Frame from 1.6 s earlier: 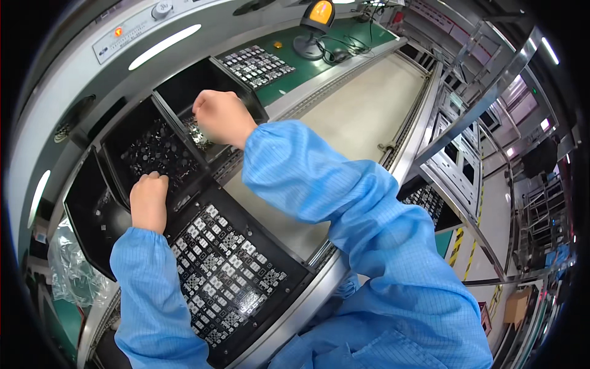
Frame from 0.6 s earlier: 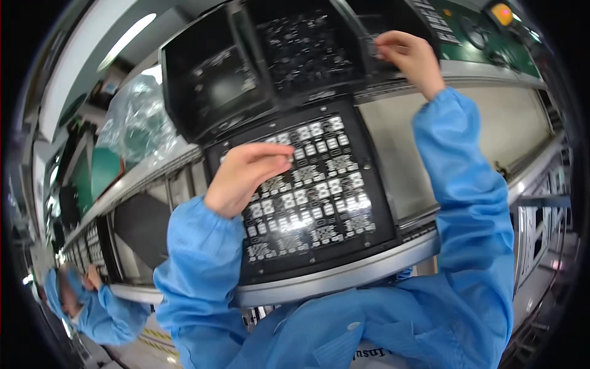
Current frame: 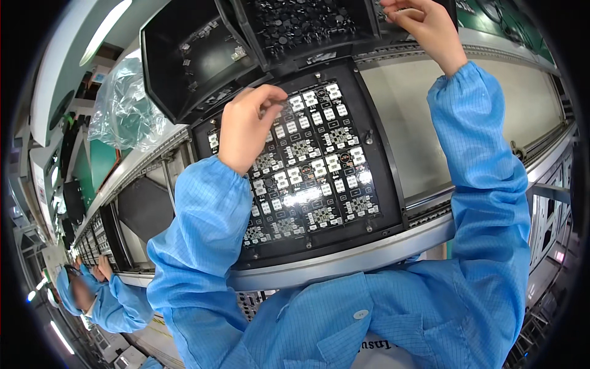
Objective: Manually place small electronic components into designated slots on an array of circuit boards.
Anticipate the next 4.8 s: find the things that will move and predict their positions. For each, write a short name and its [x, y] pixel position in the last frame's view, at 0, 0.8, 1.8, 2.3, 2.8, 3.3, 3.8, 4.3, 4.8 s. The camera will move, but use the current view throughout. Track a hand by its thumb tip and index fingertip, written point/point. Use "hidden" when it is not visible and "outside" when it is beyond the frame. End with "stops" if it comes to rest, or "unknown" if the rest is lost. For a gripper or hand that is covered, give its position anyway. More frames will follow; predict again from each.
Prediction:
small black disc component: hidden hidden hidden hidden hidden hidden [282, 141] [304, 164] hidden
left hand: [277, 110]/[280, 96] [272, 111]/[276, 98] [209, 173]/[193, 165] [215, 118]/[215, 117] [263, 55]/[264, 54] [258, 32]/[265, 25] [281, 147]/[290, 134] [302, 171]/[314, 152] [304, 169]/[321, 153]
right hand: [394, 17]/[387, 9] [396, 17]/[390, 9] [394, 55]/[386, 32] [330, 168]/[316, 149] [330, 171]/[313, 158] [363, 49]/[356, 31] [345, 19]/[341, 13] [375, 13]/[368, 9] [376, 16]/[368, 11]

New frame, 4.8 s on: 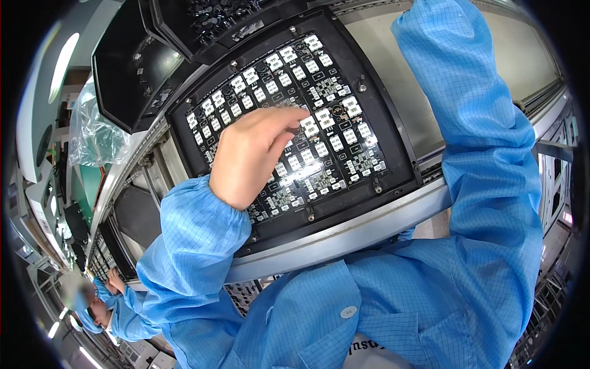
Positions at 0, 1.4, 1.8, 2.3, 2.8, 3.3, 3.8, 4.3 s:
left hand: [288, 135]/[302, 113] [236, 9]/[235, 13] [241, 5]/[243, 6] [266, 1]/outside [284, 74]/[290, 63] [281, 56]/[285, 48] [275, 64]/[285, 50] [275, 64]/[288, 48]

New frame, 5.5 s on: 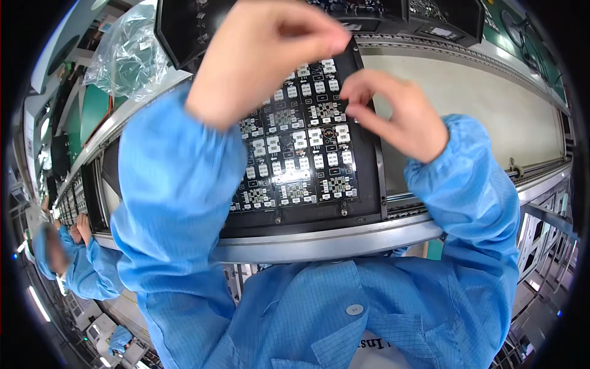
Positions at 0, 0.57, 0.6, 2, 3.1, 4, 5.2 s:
black carrier tray loaded with circuit boards: [277, 138] [277, 138] [277, 138] [253, 161] [283, 132] stops
black slotted carrier tray: hidden hidden hidden [253, 298] [418, 268] [498, 119] [509, 124]
left hand: [332, 45]/[341, 38] [309, 141]/[317, 122] [308, 141]/[317, 122] [167, 294]/[153, 293] [459, 328]/[431, 336] [460, 80]/[463, 84] [477, 74]/[473, 77]
right hand: [351, 114]/[344, 98] [355, 92]/[349, 79] [355, 92]/[350, 78] [346, 93]/[349, 87] [486, 255]/[464, 239] [520, 100]/[510, 105] [509, 224]/[502, 219]

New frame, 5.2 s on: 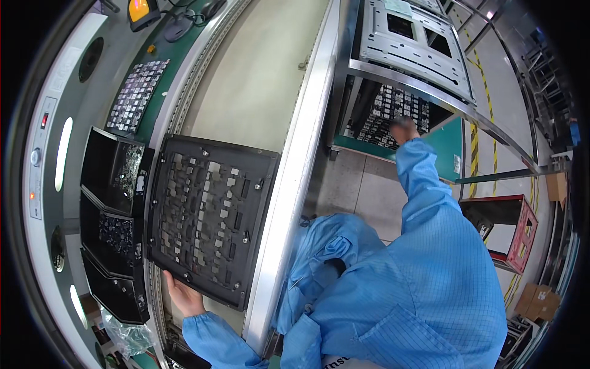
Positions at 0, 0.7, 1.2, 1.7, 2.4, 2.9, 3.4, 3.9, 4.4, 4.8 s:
black slotted carrier tray: [210, 220] [208, 233] stops
circuit board panel: [395, 115] [299, 151] [182, 58] [181, 64] [161, 231] [209, 217] [207, 210] [198, 237] [199, 247] [195, 249]
left hand: [164, 270]/[171, 255] [178, 284]/[175, 276] [182, 306]/[183, 301] [187, 303]/[186, 297] [152, 308]/[144, 286] [178, 301]/[167, 286] [192, 305]/[182, 294] [232, 298]/[207, 285] [246, 310]/[206, 290] [237, 311]/[206, 292]
right hand: [408, 118]/[398, 124] [374, 154]/[346, 148] [227, 51]/[222, 53] [224, 53]/[220, 55] [209, 220]/[183, 198] [222, 195]/[208, 160] [226, 189]/[209, 161] [237, 201]/[212, 191] [253, 248]/[230, 242] [238, 236]/[214, 222]

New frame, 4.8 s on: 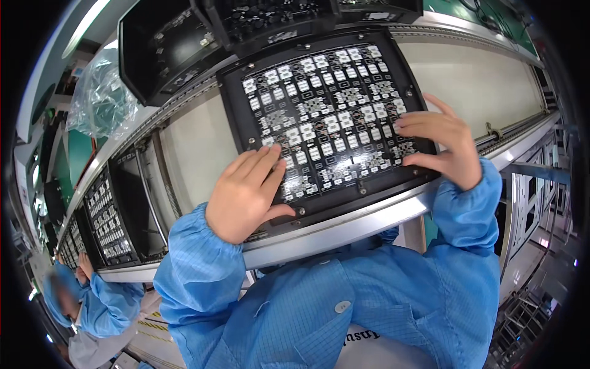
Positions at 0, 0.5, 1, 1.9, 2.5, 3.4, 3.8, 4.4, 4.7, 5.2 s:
circuit board panel: [329, 120] [364, 106] stops
left hand: [285, 215]/[280, 165] [285, 186]/[279, 156] [251, 87]/[248, 65] [273, 79]/[270, 69] [241, 85]/[246, 75] [252, 76]/[241, 64] [288, 113]/[237, 85] [298, 116]/[292, 81] [300, 28]/[305, 19] [290, 13]/[293, 14]
right hand: [406, 171]/[403, 138] [420, 171]/[422, 145] [334, 64]/[313, 51] [342, 41]/[329, 38] [380, 39]/[376, 31] [378, 37]/[375, 38] outside [360, 2]/outside outside outside

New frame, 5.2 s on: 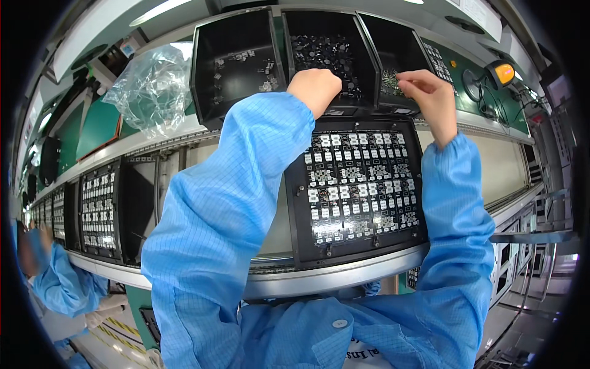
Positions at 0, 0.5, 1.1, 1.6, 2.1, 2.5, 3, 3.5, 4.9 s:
small black disc component: hidden hidden [287, 146] [303, 149] [296, 148] [304, 147] [301, 144] [298, 147] hidden
left hand: [320, 93]/[321, 94] [336, 100]/[337, 91] [285, 151]/[288, 144] [296, 150]/[299, 144] [290, 151]/[296, 144] [299, 149]/[306, 141] [296, 146]/[303, 137] [297, 152]/[302, 142] [311, 142]/[324, 137]
right hand: [397, 87]/[394, 80] [325, 145]/[318, 144] [327, 139]/[321, 136] [337, 141]/[331, 136] [313, 151]/[307, 142] [339, 143]/[339, 140] [336, 144]/[336, 140] [326, 147]/[327, 143] [377, 85]/[370, 80]

